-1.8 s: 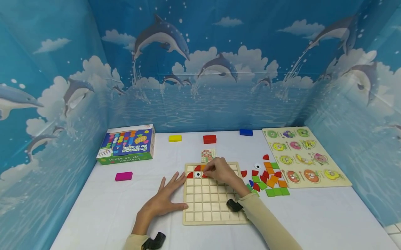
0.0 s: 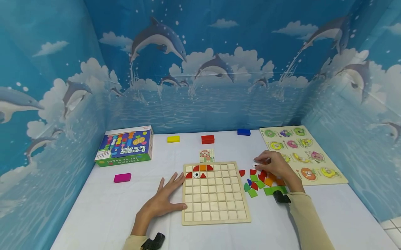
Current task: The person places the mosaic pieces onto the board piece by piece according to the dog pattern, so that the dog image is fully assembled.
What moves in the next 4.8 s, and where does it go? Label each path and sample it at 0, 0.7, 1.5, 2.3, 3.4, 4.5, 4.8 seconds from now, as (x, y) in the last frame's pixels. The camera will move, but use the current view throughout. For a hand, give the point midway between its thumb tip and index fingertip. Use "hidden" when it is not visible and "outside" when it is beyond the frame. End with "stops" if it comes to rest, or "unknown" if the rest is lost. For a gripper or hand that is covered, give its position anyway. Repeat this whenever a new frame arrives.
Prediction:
white eye tile: (256, 165) (256, 166) (218, 173) (210, 175) stops
right hand: (260, 164) (261, 165) (226, 171) (217, 172) (226, 169) (249, 172) (250, 168)

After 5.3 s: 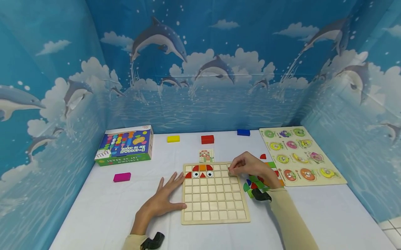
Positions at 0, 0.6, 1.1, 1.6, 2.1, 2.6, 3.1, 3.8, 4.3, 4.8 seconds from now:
red quarter-circle tile: (231, 169) (221, 173) (218, 175) stops
right hand: (237, 172) (225, 170) (223, 172) (224, 172) (224, 172) (250, 163) (278, 166) (277, 164) (276, 163) (273, 161)

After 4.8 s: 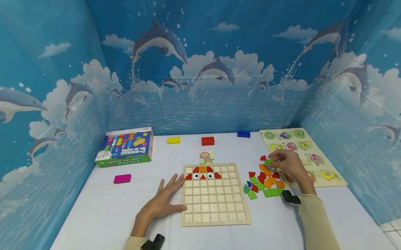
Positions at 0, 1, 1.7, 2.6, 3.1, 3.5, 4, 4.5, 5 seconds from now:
green square tile: (268, 162) (198, 180) (188, 183) stops
red quarter-circle tile: (252, 174) (252, 174) (252, 174) (252, 174) (252, 174) (252, 174) (252, 174) (248, 170) (238, 169)
right hand: (274, 162) (204, 178) (194, 181) (207, 180) (250, 168) (258, 171) (257, 175) (253, 170) (241, 169)

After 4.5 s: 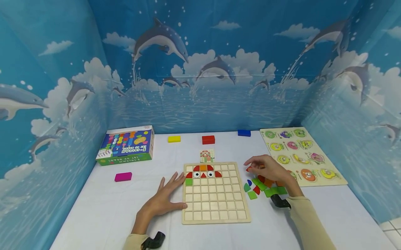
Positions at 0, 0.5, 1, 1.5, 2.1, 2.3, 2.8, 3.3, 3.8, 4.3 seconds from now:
red quarter-circle tile: (249, 169) (238, 168) (214, 179) (200, 181) stops
right hand: (253, 169) (241, 168) (219, 176) (205, 178) (203, 179) (202, 180) (202, 181) (205, 178) (253, 163) (269, 166)

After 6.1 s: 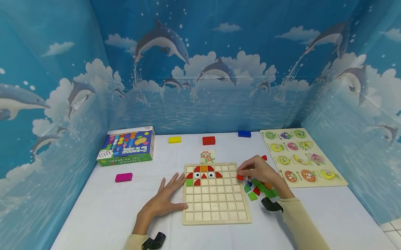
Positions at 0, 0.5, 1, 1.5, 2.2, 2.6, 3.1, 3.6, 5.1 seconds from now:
red quarter-circle tile: (240, 177) (219, 182) (213, 183) stops
right hand: (244, 172) (223, 178) (217, 179) (215, 179) (216, 180) (218, 181) (228, 173) (226, 174) (253, 167)

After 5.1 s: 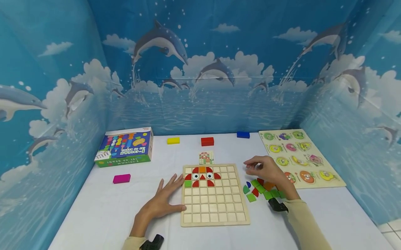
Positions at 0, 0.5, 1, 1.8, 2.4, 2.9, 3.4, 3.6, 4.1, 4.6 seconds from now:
green square tile: (255, 183) (255, 183) (255, 183) (254, 185) (246, 182) (225, 181) (219, 183) stops
right hand: (251, 168) (266, 177) (260, 182) (261, 185) (253, 180) (234, 178) (226, 180) (226, 180) (226, 180) (232, 177)

